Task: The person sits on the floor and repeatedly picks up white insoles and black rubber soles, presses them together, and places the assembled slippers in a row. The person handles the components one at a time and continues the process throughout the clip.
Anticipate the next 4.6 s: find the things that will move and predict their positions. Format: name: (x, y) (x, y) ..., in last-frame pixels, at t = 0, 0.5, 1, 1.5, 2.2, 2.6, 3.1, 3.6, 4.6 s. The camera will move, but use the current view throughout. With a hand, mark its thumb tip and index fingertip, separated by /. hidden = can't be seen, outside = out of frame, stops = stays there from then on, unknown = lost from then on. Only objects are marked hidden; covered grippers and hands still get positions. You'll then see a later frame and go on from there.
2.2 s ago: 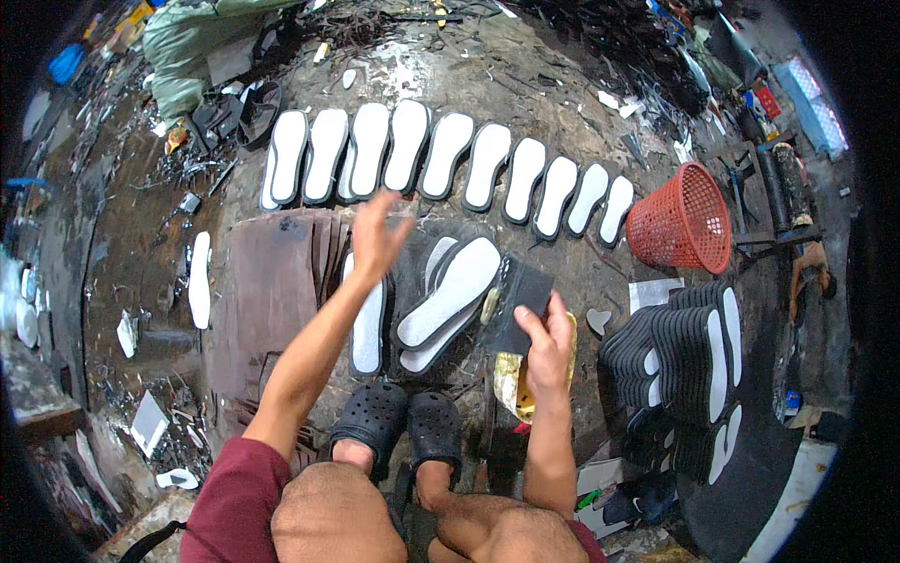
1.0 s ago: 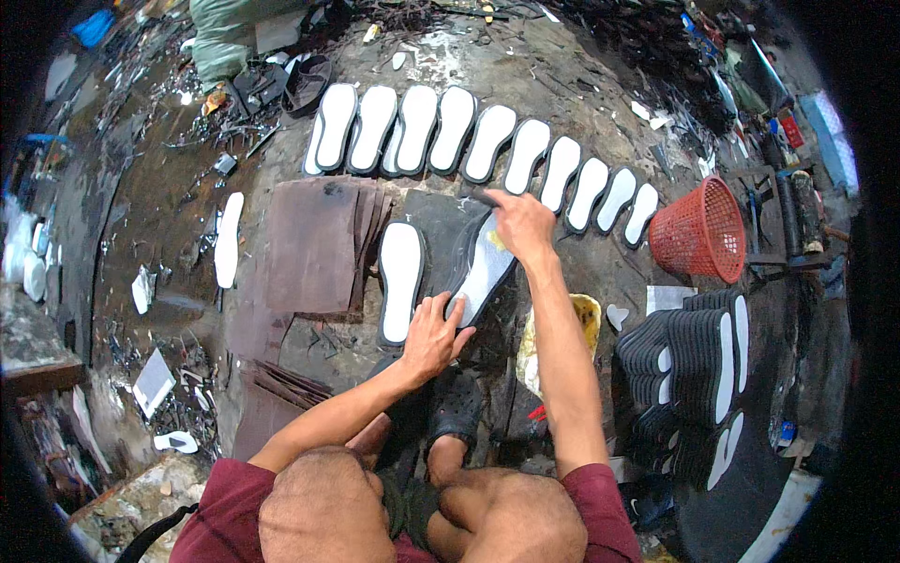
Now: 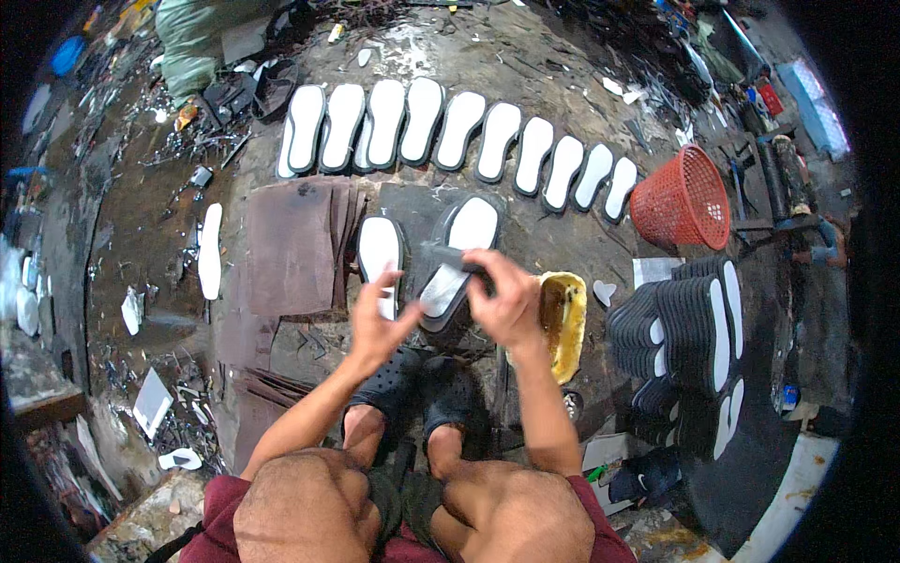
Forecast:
black glue scraper: (450, 259) (492, 222) (489, 244) (435, 292) (556, 283) (594, 285) (561, 263) (463, 199) (450, 219)
black sole with white insole: (457, 260) (471, 260) (476, 245) (469, 244) (472, 247) (484, 141) (471, 129) stops
black sole with white insole: (494, 269) (494, 269) (494, 269) (494, 269) (494, 269) (494, 269) (494, 269) (462, 261) (466, 256)
left hand: (418, 308)/(390, 260) (450, 317)/(424, 259) (463, 306)/(428, 247) (421, 303)/(388, 268) (460, 308)/(428, 245) (477, 196)/(442, 135) (471, 294)/(464, 249) (454, 330)/(441, 295) (452, 321)/(445, 279)
right hand: (480, 281)/(462, 256) (520, 226)/(498, 217) (491, 264)/(494, 238) (464, 301)/(445, 284) (558, 305)/(569, 280) (587, 305)/(599, 285) (559, 276)/(570, 258) (482, 215)/(474, 198) (473, 227)/(459, 216)

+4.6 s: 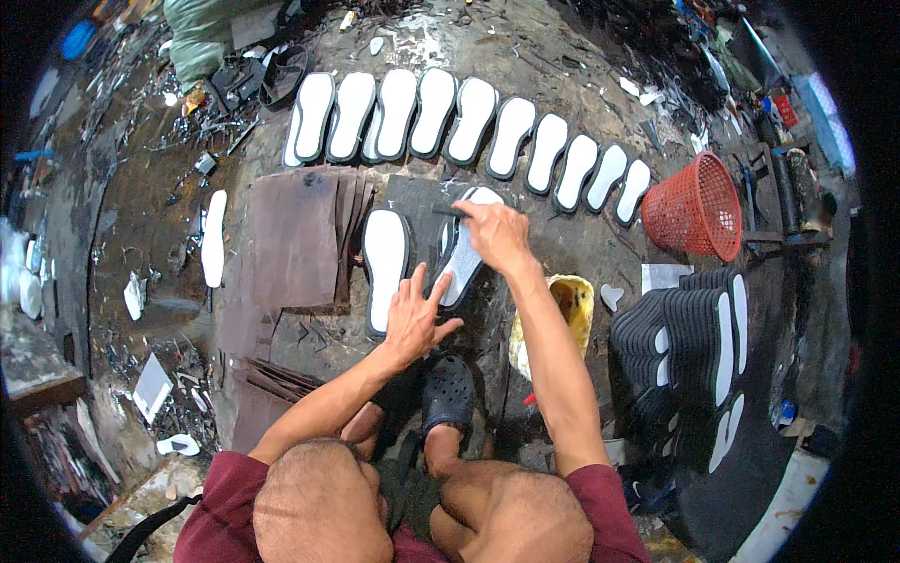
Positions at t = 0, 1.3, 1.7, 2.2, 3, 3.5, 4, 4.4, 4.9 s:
black glue scraper: (450, 211) (479, 245) (476, 218) (422, 310) (614, 299) (607, 293) (520, 201) (398, 247) (443, 213)
black sole with white insole: (465, 253) (468, 247) (471, 235) (471, 237) (517, 122) (511, 131) stops
black sole with white insole: (385, 267) (385, 267) (385, 267) (385, 267) (385, 267) (387, 258) (460, 242) stops
left hand: (450, 316)/(443, 273) (452, 311)/(425, 246) (459, 298)/(429, 234) (386, 265)/(375, 237) (512, 170)/(493, 111) (399, 304)/(381, 270) (459, 299)/(447, 266) (455, 313)/(453, 280) (462, 302)/(454, 273)
right hand: (474, 220)/(460, 208) (489, 266)/(485, 240) (492, 244)/(483, 221) (454, 321)/(437, 302) (605, 316)/(611, 306) (599, 310)/(608, 299) (523, 214)/(535, 196) (431, 240)/(415, 230) (470, 224)/(455, 212)

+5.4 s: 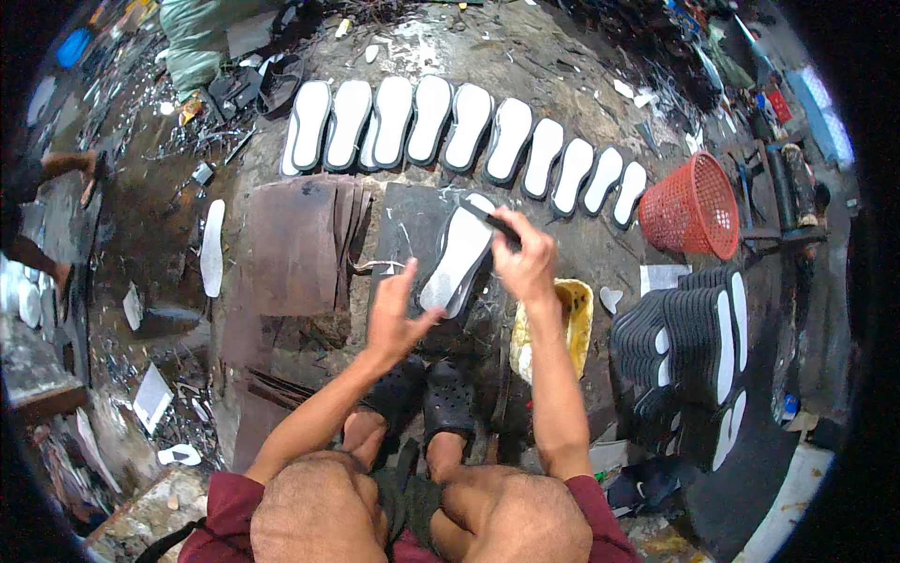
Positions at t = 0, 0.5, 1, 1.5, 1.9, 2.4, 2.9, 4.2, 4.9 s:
black glue scraper: (492, 222) (482, 222) (473, 245) (443, 297) (563, 298) (620, 316) (561, 314) (496, 214) (473, 197)
black sole with white insole: (458, 255) (461, 257) (467, 236) (469, 241) (461, 235) (546, 157) stops
left hand: (430, 307)/(407, 259) (448, 314)/(424, 255) (462, 295)/(433, 239) (400, 288)/(380, 259) (456, 298)/(426, 231) (537, 210)/(526, 149) (475, 297)/(479, 254) (445, 314)/(439, 284) (449, 314)/(443, 285)
right hand: (495, 243)/(483, 218) (510, 232)/(490, 223) (487, 266)/(488, 241) (467, 311)/(451, 294) (566, 318)/(575, 296) (610, 332)/(617, 324) (559, 330)/(573, 313) (504, 215)/(515, 200) (484, 216)/(466, 198)

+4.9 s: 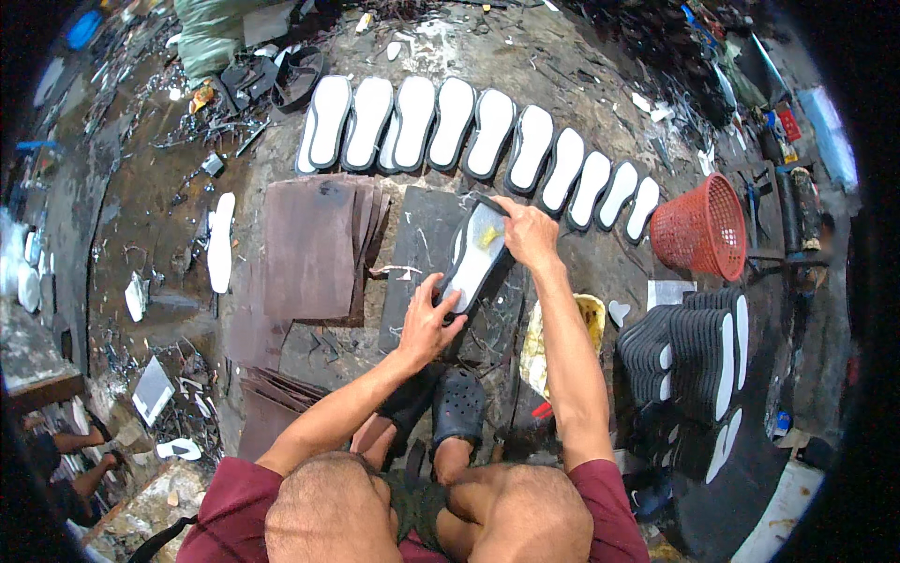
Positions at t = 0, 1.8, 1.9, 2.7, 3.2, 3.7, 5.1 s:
black glue scraper: (492, 205) (483, 242) (475, 245) (625, 313) (661, 343) (602, 270) (408, 319)
black sole with white insole: (475, 258) (474, 255) (474, 256) (475, 240) (596, 180) (591, 191) (591, 191)
black sole with white insole: hidden hidden hidden hidden (468, 238) (477, 247) (470, 266)
left hand: (462, 321)/(459, 292) (458, 317)/(430, 262) (456, 319)/(427, 264) (460, 302)/(432, 233) (579, 228)/(577, 168) (480, 311)/(483, 284) (368, 282)/(360, 259)
right hand: (503, 224)/(485, 206) (501, 265)/(493, 240) (495, 269)/(485, 246) (617, 337)/(632, 316) (650, 355)/(656, 348) (602, 289)/(612, 272) (439, 329)/(425, 310)

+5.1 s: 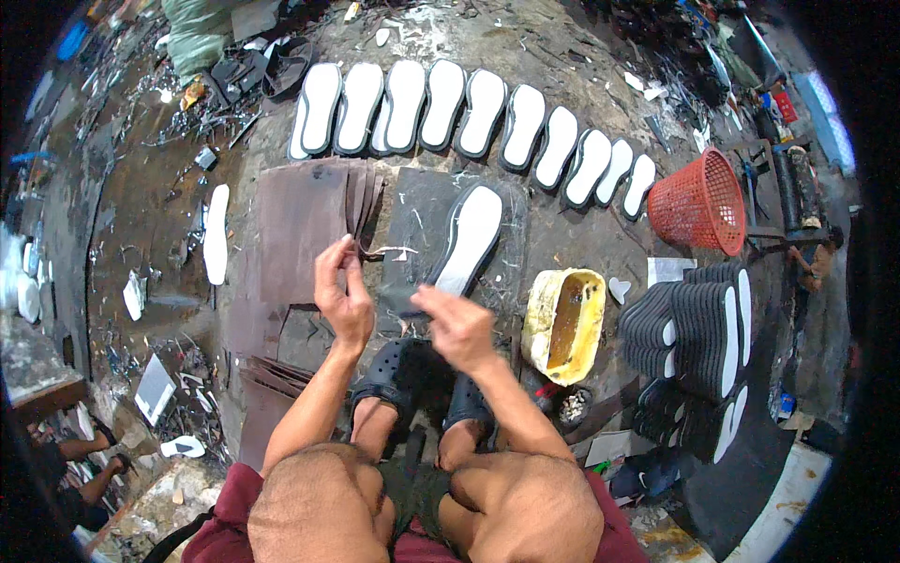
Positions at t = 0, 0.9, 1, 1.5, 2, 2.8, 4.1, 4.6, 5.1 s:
black glue scraper: (405, 300) (457, 257) (440, 286) (442, 330) (697, 317) (646, 269) (456, 256) (457, 207) (478, 216)
black sole with white insole: (467, 243) (472, 243) (471, 239) (468, 249) (498, 216) (617, 182) stops
black sole with white insole: hidden hidden hidden hidden (463, 236) (463, 236) (463, 236) (456, 259) (458, 251)
left hand: (363, 263)/(355, 239) (449, 308)/(426, 256) (436, 310)/(419, 257) (397, 285)/(401, 246) (492, 280)/(453, 207) (540, 257)/(545, 231) (371, 282)/(358, 260) (442, 319)/(414, 261) (445, 316)/(416, 259)
right hand: (437, 309)/(422, 289) (480, 276)/(466, 258) (464, 300)/(454, 278) (473, 342)/(456, 320) (679, 330)/(688, 314) (634, 285)/(649, 269) (466, 278)/(459, 257) (479, 218)/(458, 221) (509, 216)/(486, 211)

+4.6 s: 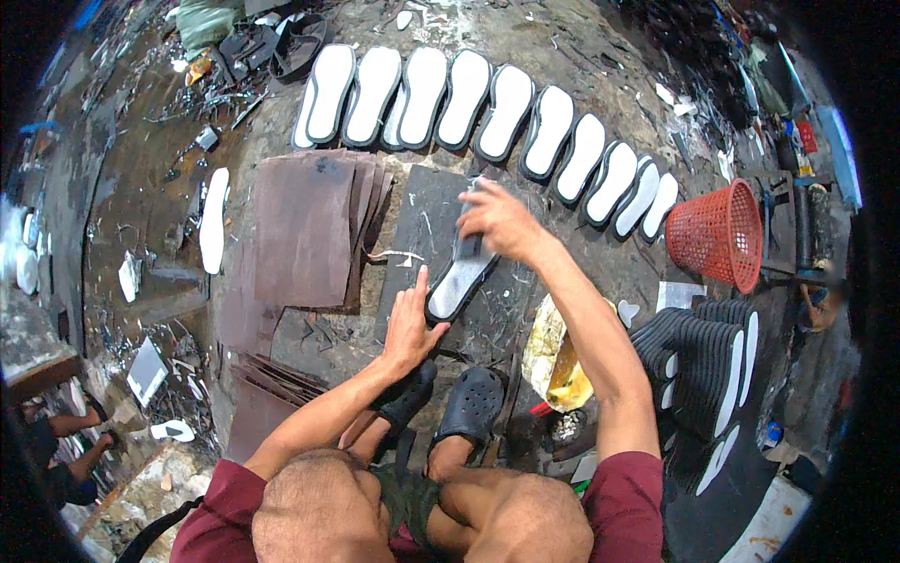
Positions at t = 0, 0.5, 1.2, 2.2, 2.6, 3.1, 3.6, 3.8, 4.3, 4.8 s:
black glue scraper: (471, 211) (494, 223) (425, 324) (541, 387) (591, 411) stops
black sole with white insole: (465, 267) (468, 259) (472, 259) (619, 231) (665, 207) (672, 218) (677, 227) stops
left hand: (444, 326)/(421, 265) (447, 324)/(423, 263) (386, 297)/(379, 262) (579, 320)/(579, 226) (527, 334)/(541, 274) (436, 371)/(448, 342) (458, 320)/(472, 302) (585, 273)/(607, 251) (721, 444)/(742, 429) (671, 459)/(705, 464)
right hand: (494, 225)/(470, 226) (526, 226)/(501, 217) (454, 342)/(438, 323) (583, 311)/(597, 280) (650, 234)/(646, 232) (650, 240)/(655, 247) (723, 477)/(724, 477) (703, 496)/(688, 490) (683, 495)/(663, 469) (644, 473)/(642, 450)

